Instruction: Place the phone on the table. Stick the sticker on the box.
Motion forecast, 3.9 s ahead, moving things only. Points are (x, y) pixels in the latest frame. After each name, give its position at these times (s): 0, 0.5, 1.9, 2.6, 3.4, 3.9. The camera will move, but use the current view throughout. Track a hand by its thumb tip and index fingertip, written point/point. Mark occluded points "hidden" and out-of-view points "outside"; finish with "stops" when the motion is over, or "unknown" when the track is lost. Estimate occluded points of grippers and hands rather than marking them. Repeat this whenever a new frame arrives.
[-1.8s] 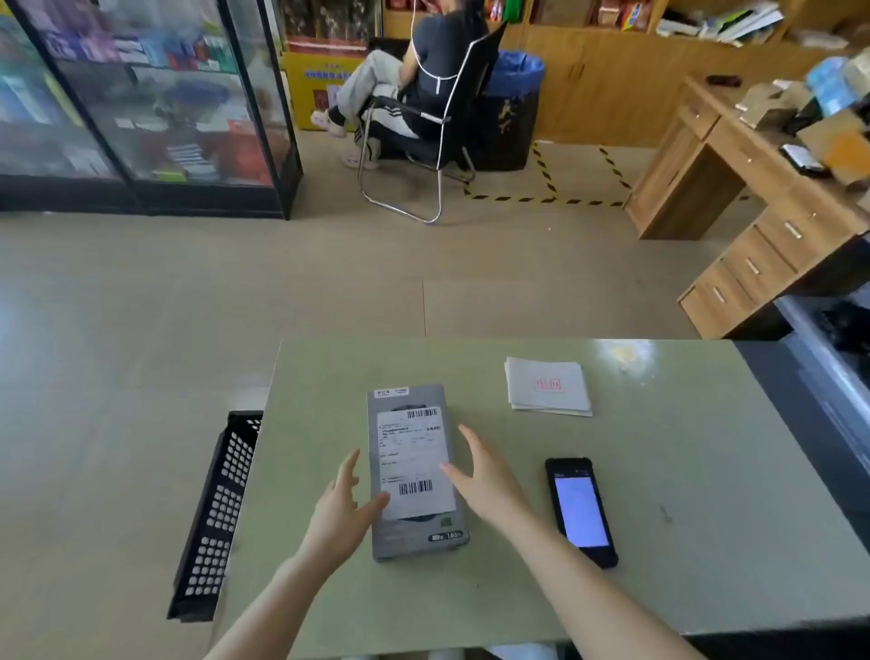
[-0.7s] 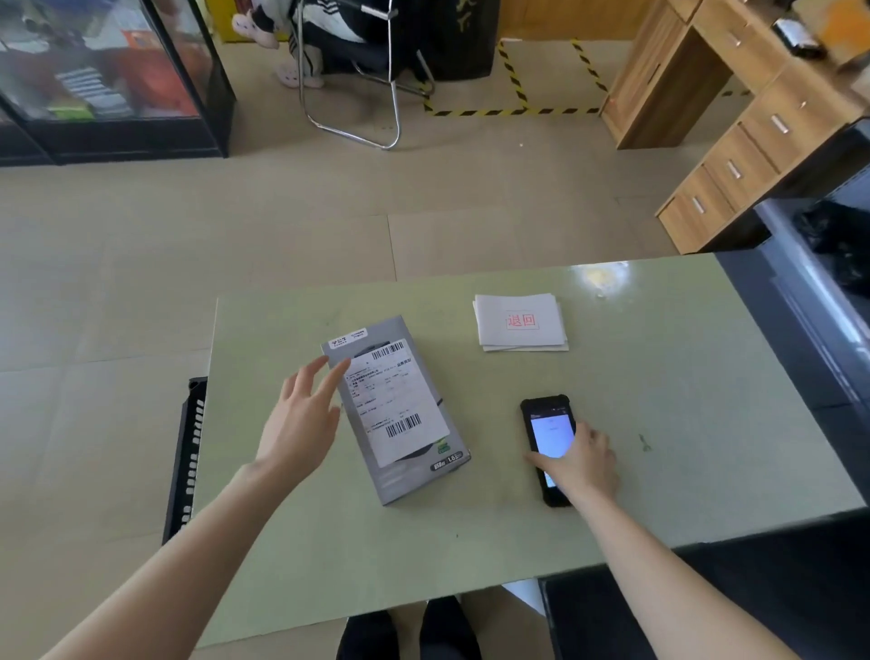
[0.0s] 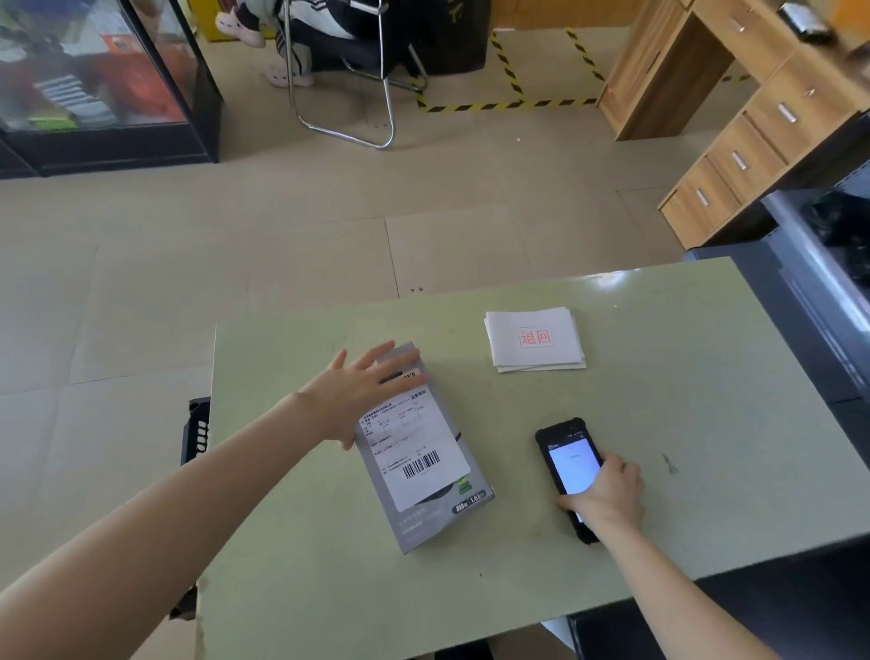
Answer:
gray cardboard box: (421, 448) (425, 438) (406, 448) (444, 450) (428, 449) (423, 438)
black phone: (576, 476) (568, 447) (579, 477) (584, 480) stops
left hand: (349, 448)/(421, 366) (362, 466)/(411, 364) (347, 496)/(392, 379) (380, 423)/(466, 382) (398, 467)/(377, 435) (384, 437)/(371, 416)
right hand: (561, 505)/(603, 465) (561, 482)/(588, 422) (575, 514)/(591, 443) (567, 503)/(606, 472) (476, 470)/(485, 440) (493, 458)/(499, 438)

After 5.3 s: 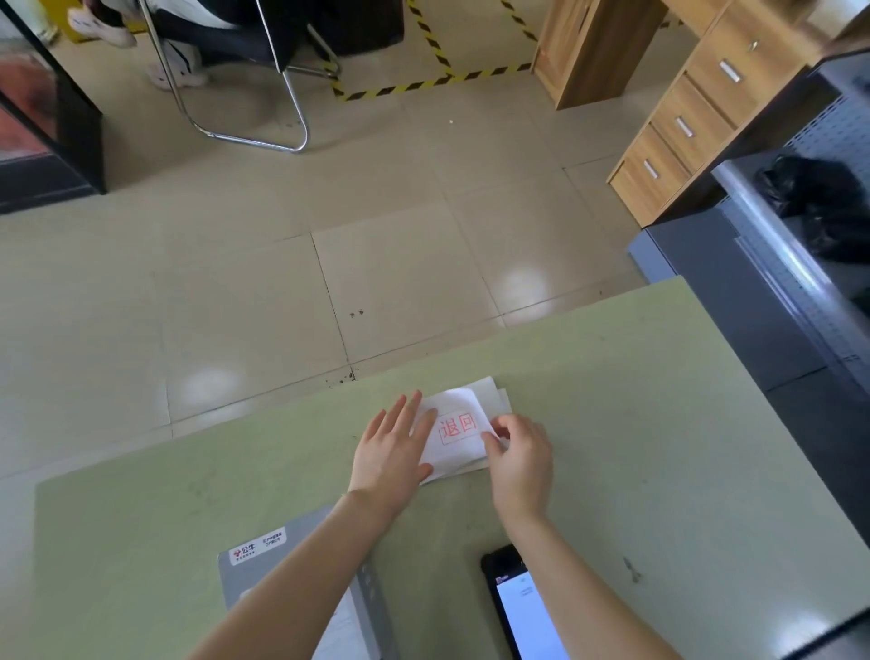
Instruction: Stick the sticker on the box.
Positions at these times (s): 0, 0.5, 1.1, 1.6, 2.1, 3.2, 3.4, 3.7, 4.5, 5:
white sticker with red characters: (455, 426) (472, 419) (520, 468) (550, 426) (561, 438) (586, 440) (589, 445) (535, 446) outside outside
left hand: (431, 457)/(432, 402) (420, 476)/(438, 439) (405, 491)/(443, 448) (456, 476)/(475, 450) (482, 475)/(492, 417) (467, 470)/(483, 419) (480, 460)/(486, 414) (536, 484)/(542, 467) outside outside
right hand: (487, 440)/(493, 431) (521, 442)/(505, 434) (552, 440)/(546, 437) (592, 406)/(598, 381) (596, 409)/(601, 398) (638, 450)/(641, 444) (635, 464)/(630, 458) (561, 492)/(553, 491) outside outside

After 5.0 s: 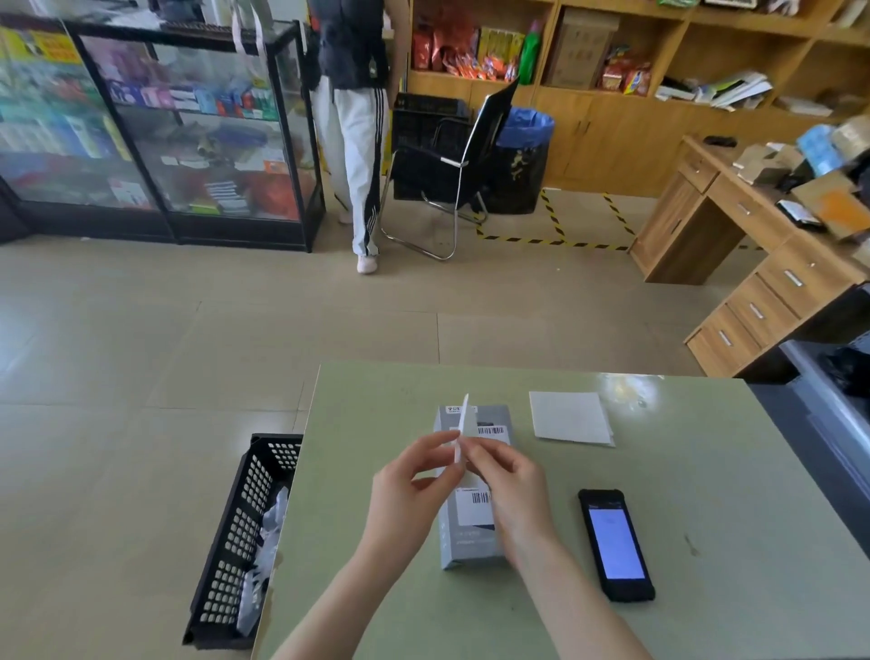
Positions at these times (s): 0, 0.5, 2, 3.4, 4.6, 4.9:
white sticker with red characters: (465, 423) (497, 442) (480, 435) (467, 464) (416, 447) (432, 447)
translucent sticker backing paper: hidden hidden hidden hidden (511, 444) (553, 442)
left hand: (458, 463)/(461, 434) (481, 461)/(488, 442) (457, 452)/(469, 439) (442, 469)/(435, 455) (376, 458)/(366, 461) (380, 452)/(371, 455)
right hand: (465, 445)/(457, 442) (489, 445)/(480, 447) (463, 440)/(455, 455) (453, 467)/(452, 480) (529, 454)/(526, 460) (581, 459)/(578, 466)

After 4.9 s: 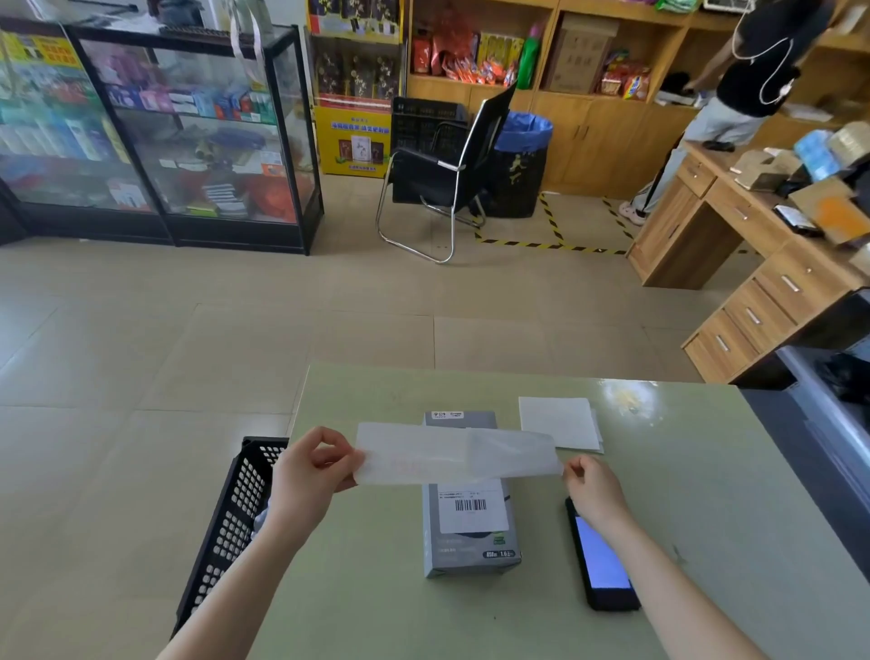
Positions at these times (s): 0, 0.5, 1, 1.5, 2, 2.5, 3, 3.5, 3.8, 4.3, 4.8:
gray cardboard box: (469, 494) (469, 494) (469, 494) (469, 487) (440, 485) (483, 478) (427, 497) (441, 500) stops
white sticker with red characters: (411, 455) (391, 457) (383, 454) (360, 460) (352, 452) (356, 450) (338, 447) (384, 437) (436, 454) (447, 463) (444, 490)
translucent sticker backing paper: (514, 455) (554, 486) (535, 488) (527, 472) stops
left hand: (358, 459)/(348, 462) (350, 441)/(346, 435) (348, 438)/(345, 431) (322, 449)/(318, 441) (315, 445)/(310, 437) (319, 443)/(315, 436) (309, 437)/(301, 433) (385, 441)/(379, 437) (437, 488)/(429, 477) (406, 460)/(395, 451) (417, 489)/(409, 471)
right hand: (565, 468)/(562, 474) (618, 477)/(612, 488) (562, 478)/(562, 480) (415, 538)/(463, 474) (433, 532)/(458, 469) (466, 503)/(509, 469) (446, 530)/(462, 489) (466, 462)/(454, 477) (448, 459)/(439, 458) (471, 478)/(465, 466) (455, 492)/(465, 495)

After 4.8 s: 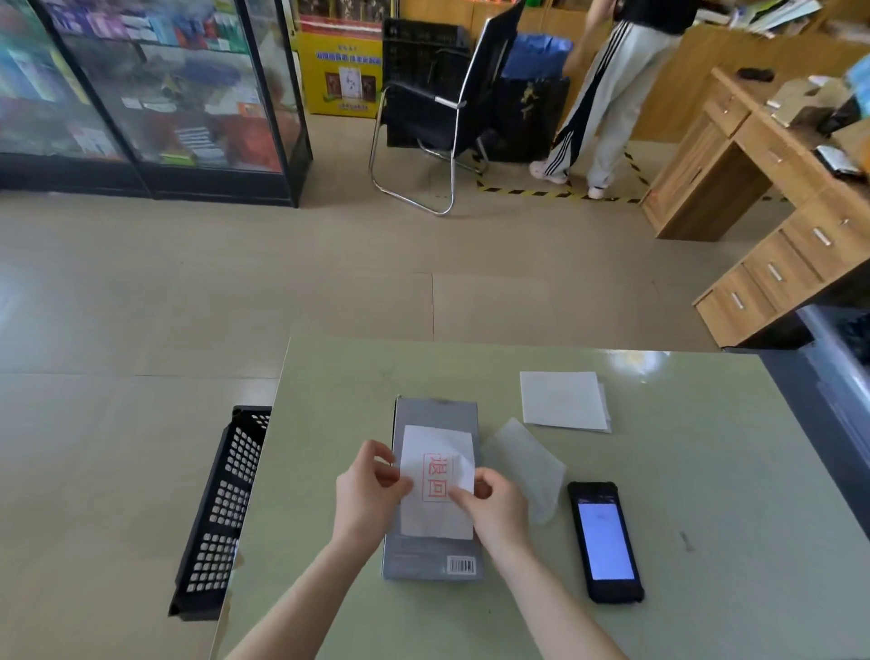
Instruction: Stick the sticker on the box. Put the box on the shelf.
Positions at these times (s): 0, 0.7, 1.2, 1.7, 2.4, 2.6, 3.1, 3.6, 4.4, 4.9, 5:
translucent sticker backing paper: (526, 467) (526, 467) (526, 467) (526, 467) (521, 464) (526, 475) (534, 492) (473, 461) (423, 458) (421, 462) (429, 478)
left hand: (404, 486)/(395, 467) (415, 498)/(383, 462) (415, 521)/(401, 444) (394, 485)/(406, 439) (422, 489)/(417, 450) (424, 488)/(421, 454) (409, 502)/(414, 477) (454, 472)/(436, 434) (399, 470)/(400, 424) (406, 453)/(402, 457) (418, 453)/(410, 450)
right hand: (446, 489)/(458, 492) (456, 496)/(477, 470) (429, 482)/(432, 435) (445, 588)/(428, 535) (531, 504)/(522, 468) (531, 525)/(517, 492) (539, 520)/(535, 524) (489, 477)/(476, 456) (443, 473)/(437, 434) (425, 481)/(418, 458) (431, 461)/(425, 464)

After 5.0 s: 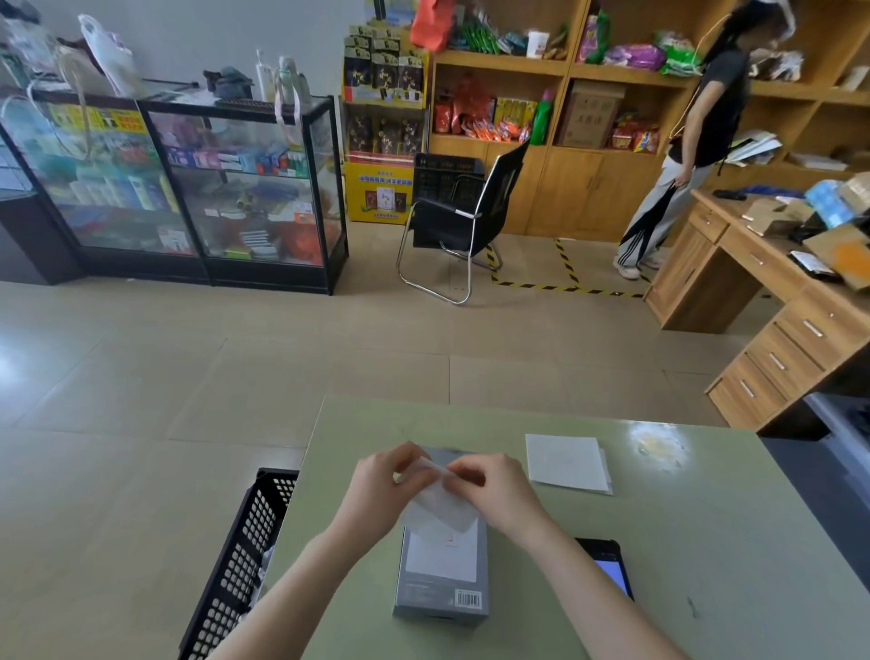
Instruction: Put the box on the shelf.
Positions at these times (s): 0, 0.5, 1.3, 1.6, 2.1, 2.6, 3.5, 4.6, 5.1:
gray cardboard box: (443, 538) (443, 538) (443, 538) (443, 538) (443, 538) (443, 538) (443, 538) (444, 529) (480, 528)
white sticker with red characters: (443, 538) (443, 538) (443, 538) (443, 538) (443, 538) (443, 538) (443, 538) (443, 538) (480, 523)
translucent sticker backing paper: (440, 495) (432, 478) (438, 475) (435, 489) (373, 508) (263, 512) (233, 512) hidden hidden
left hand: (432, 472)/(426, 470) (416, 471)/(417, 463) (422, 481)/(411, 472) (411, 461)/(417, 471) (361, 507)/(350, 488) (230, 535)/(234, 521) (217, 548)/(225, 517) (421, 533)/(407, 502) (457, 551)/(441, 491)
right hand: (443, 478)/(437, 481) (463, 479)/(447, 471) (444, 477)/(447, 472) (453, 481)/(434, 472) (386, 502)/(383, 492) (275, 501)/(272, 497) (274, 519)/(274, 516) (449, 547)/(497, 501) (492, 566)/(526, 522)

